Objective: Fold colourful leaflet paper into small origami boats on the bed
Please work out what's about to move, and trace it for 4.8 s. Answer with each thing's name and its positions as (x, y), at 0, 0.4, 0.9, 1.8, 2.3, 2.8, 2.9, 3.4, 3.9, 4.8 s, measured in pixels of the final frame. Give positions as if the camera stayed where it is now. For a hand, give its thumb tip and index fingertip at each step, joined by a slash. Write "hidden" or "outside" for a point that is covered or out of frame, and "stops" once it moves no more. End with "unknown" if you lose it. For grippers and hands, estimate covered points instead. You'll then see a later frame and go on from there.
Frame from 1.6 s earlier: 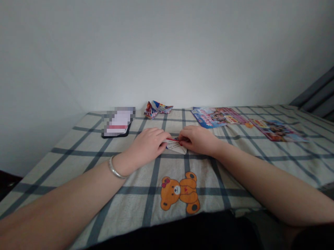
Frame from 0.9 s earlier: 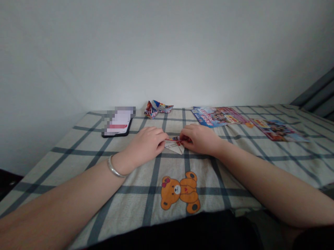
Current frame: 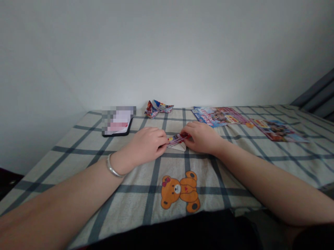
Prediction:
partly folded colourful leaflet paper: (175, 140) (173, 141) (173, 140) (172, 139) (172, 138) (171, 136) (171, 135) (173, 140) (172, 142) (172, 142)
left hand: (166, 145)/(166, 145) (167, 147)/(165, 146) (167, 146)/(164, 145) (167, 145)/(161, 147) (166, 143)/(162, 143) (162, 139)/(163, 138) (163, 140)/(166, 137) (167, 143)/(174, 129) (164, 140)/(163, 141) (165, 142)/(168, 140)
right hand: (185, 139)/(182, 137) (178, 150)/(177, 141) (182, 149)/(177, 141) (180, 147)/(177, 142) (180, 144)/(178, 139) (184, 137)/(180, 133) (182, 137)/(178, 129) (176, 156)/(171, 125) (181, 147)/(169, 128) (182, 140)/(178, 140)

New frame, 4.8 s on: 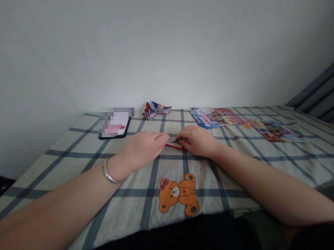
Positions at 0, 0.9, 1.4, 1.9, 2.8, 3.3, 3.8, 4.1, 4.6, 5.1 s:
partly folded colourful leaflet paper: (171, 144) (166, 136) (167, 137) stops
left hand: (164, 144)/(166, 141) (166, 143)/(165, 144) (168, 146)/(173, 145) (168, 147)/(170, 148) (165, 146)/(167, 146) stops

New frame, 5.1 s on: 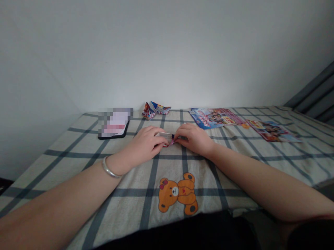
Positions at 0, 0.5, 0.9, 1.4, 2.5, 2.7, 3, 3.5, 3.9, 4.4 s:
left hand: (163, 143)/(167, 146) (163, 143)/(167, 146) (159, 136)/(164, 127) (163, 139)/(167, 124) (157, 135)/(166, 128) (155, 138)/(169, 139) (168, 150)/(171, 141) (155, 138)/(158, 131) (163, 144)/(169, 140) (166, 148)/(171, 144)
right hand: (177, 140)/(174, 141) (176, 142)/(172, 143) (176, 141)/(174, 142) (175, 144)/(169, 140) (179, 139)/(176, 137) (180, 140)/(178, 140) (182, 140)/(179, 140) (184, 139)/(181, 140) (181, 140)/(179, 141) (178, 140)/(177, 142)

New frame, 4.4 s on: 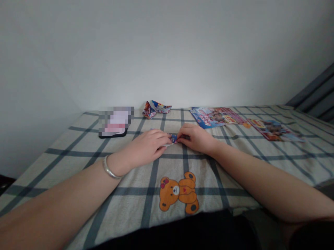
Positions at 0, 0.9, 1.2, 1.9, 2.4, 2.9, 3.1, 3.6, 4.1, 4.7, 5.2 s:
partly folded colourful leaflet paper: (168, 139) (167, 138) (167, 137) (168, 137) (167, 139) (166, 139) (166, 141) (167, 144) (167, 132) (171, 148) (174, 146)
left hand: (167, 147)/(172, 143) (169, 151)/(176, 142) (171, 150)/(177, 141) (169, 151)/(176, 143) (167, 143)/(171, 133) (163, 139)/(161, 131) (164, 143)/(163, 134) (168, 147)/(164, 138) (161, 132)/(160, 114) (167, 151)/(175, 148) (169, 154)/(173, 143)
right hand: (179, 139)/(178, 141) (178, 138)/(178, 133) (178, 139)/(176, 132) (188, 137)/(180, 131) (177, 141)/(174, 136) (176, 141)/(174, 137) (176, 141)/(174, 138) (176, 144)/(176, 142) (180, 135)/(181, 134) (178, 140)/(175, 140) (181, 138)/(171, 134)

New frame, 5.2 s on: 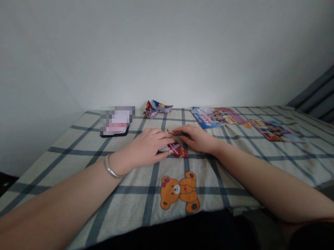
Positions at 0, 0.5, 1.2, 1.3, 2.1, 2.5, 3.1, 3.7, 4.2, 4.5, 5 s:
partly folded colourful leaflet paper: (175, 146) (170, 140) (169, 141) (169, 142) (170, 141) (168, 138) (163, 129) (163, 133) (166, 135) (169, 135) (172, 137)
left hand: (169, 153)/(174, 142) (168, 145)/(165, 136) (169, 146)/(172, 134) (169, 147)/(172, 134) (169, 145)/(172, 136) (166, 141)/(168, 131) (163, 131)/(157, 115) (168, 135)/(163, 124) (169, 137)/(165, 118) (169, 139)/(166, 118) (170, 143)/(171, 123)
right hand: (182, 138)/(172, 134) (179, 146)/(172, 138) (176, 143)/(175, 139) (175, 146)/(175, 140) (181, 143)/(177, 144) (180, 141)/(180, 143) (180, 142)/(178, 142) (173, 150)/(174, 150) (174, 144)/(174, 144) (176, 140)/(172, 134) (180, 136)/(173, 134)

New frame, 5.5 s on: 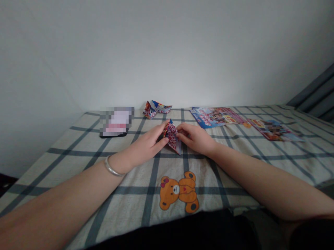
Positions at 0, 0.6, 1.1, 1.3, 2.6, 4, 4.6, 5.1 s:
left hand: (169, 139)/(171, 123) (166, 136)/(173, 126) (165, 141)/(177, 135) (166, 142)/(177, 138) (167, 149)/(177, 145) (165, 137)/(170, 130) (162, 139)/(170, 134) (160, 143)/(169, 139)

